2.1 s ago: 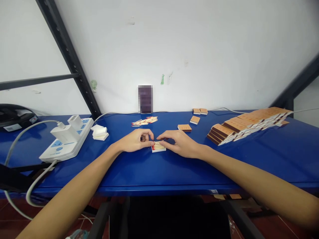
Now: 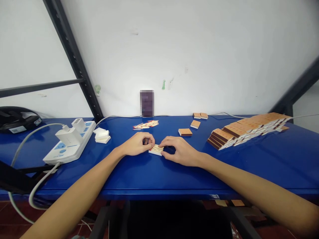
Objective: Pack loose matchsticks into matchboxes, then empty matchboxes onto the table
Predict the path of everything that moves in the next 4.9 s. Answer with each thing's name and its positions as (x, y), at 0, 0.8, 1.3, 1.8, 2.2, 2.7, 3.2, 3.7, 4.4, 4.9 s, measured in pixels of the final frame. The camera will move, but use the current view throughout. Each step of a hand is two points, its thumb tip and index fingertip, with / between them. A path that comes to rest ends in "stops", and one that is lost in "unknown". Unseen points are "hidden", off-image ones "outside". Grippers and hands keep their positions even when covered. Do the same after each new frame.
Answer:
right hand: (163, 152)/(158, 149) (160, 149)/(158, 147) (162, 145)/(159, 147) (162, 148)/(158, 150) (162, 150)/(159, 148) (161, 148)/(161, 150) (160, 156)/(158, 151) (161, 152)/(162, 154) (163, 150)/(162, 153) (161, 158)/(162, 159)

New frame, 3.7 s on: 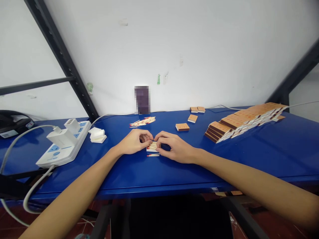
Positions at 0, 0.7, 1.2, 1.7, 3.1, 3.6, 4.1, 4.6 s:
a few red-tipped matchsticks: (153, 155) (153, 155) (152, 156) (158, 161) hidden hidden hidden hidden
left hand: (153, 142)/(153, 142) (153, 140)/(154, 142) (150, 140)/(152, 142) (152, 140)/(152, 143) (149, 142)/(153, 140) (150, 146)/(151, 140) (153, 147)/(152, 143) (155, 150)/(158, 145)
right hand: (158, 149)/(159, 151) (159, 147)/(159, 150) (158, 155)/(159, 156) (164, 159)/(168, 162) (162, 151)/(153, 146) stops

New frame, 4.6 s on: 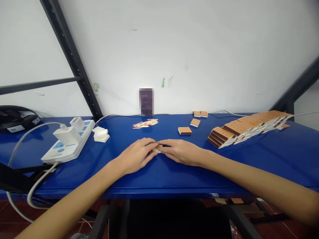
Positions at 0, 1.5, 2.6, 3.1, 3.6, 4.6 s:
orange-brown matchbox sleeve: (185, 131) (167, 146) (166, 144) (166, 145) (161, 146) (164, 147)
left hand: (157, 152)/(161, 147) (152, 150)/(161, 145) (149, 147)/(159, 140) (150, 148)/(160, 141) (155, 152)/(157, 132) (157, 149)/(158, 142)
right hand: (164, 153)/(155, 151) (165, 149)/(163, 143) (166, 148)/(163, 140) (168, 150)/(163, 142) (161, 151)/(157, 142) (165, 153)/(159, 144)

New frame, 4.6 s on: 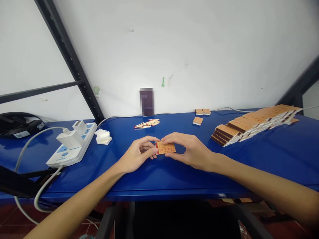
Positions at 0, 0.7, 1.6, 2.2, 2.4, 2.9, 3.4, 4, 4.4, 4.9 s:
orange-brown matchbox sleeve: (166, 147) (166, 153) (226, 125) stops
orange-brown matchbox sleeve: (198, 121) (198, 121) (198, 121) (198, 121) (194, 122) (186, 133) (191, 131) stops
empty white matchbox tray: (104, 135) (104, 135) (104, 135) (104, 135) (104, 135) (106, 134) (160, 153) (160, 155) (159, 158) (157, 162)
left hand: (159, 150)/(161, 142) (159, 152)/(161, 149) (159, 154)/(160, 159) (139, 120)/(141, 116) (131, 123)/(132, 119) (110, 138)/(114, 129) (170, 157)/(168, 142) (132, 119)/(136, 117) (130, 124)/(134, 124) (140, 128)/(142, 123)
right hand: (167, 154)/(162, 145) (166, 162)/(160, 152) (221, 129)/(217, 118) (204, 120)/(195, 113) (203, 125)/(194, 121) (192, 140)/(187, 132) (160, 124)/(158, 122) (145, 130)/(142, 129) (156, 168)/(146, 154) (147, 128)/(143, 122)

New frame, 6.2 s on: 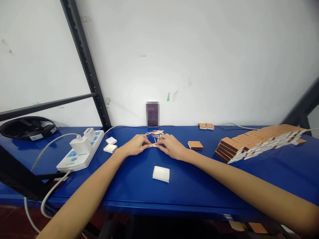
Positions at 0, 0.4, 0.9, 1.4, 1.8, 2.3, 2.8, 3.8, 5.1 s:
bunch of red-tipped matchsticks: (154, 141) (158, 143) (158, 148) (159, 148) (159, 149) (159, 150) stops
left hand: (152, 146)/(154, 147) (154, 146)/(155, 147) (160, 145)/(159, 150) (163, 153)/(165, 148) (163, 153)/(166, 154) (163, 152)/(165, 150) (156, 143)/(161, 142) (147, 142)/(150, 143) (148, 146)/(152, 149)
right hand: (157, 146)/(157, 147) (166, 151)/(164, 152) (164, 149)/(161, 148) (171, 147)/(166, 142) (172, 145)/(168, 145) (175, 143)/(174, 146) (170, 143)/(171, 146) (165, 144)/(163, 146) (158, 146)/(159, 149)

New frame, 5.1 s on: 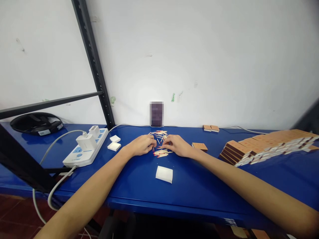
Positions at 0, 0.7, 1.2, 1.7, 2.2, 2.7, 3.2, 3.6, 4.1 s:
left hand: (151, 145)/(155, 149) (155, 145)/(162, 146) (156, 142)/(161, 141) (159, 144)/(159, 146) (154, 143)/(159, 144) (154, 143)/(159, 144) (156, 139)/(158, 136) (154, 139)/(157, 138) (147, 147)/(147, 148)
right hand: (161, 146)/(162, 149) (166, 139)/(163, 139) (166, 137)/(161, 137) (171, 137)/(163, 136) (168, 138)/(164, 140) (166, 142)/(165, 143) (164, 144)/(162, 145) (162, 145)/(161, 147) (171, 142)/(170, 144)

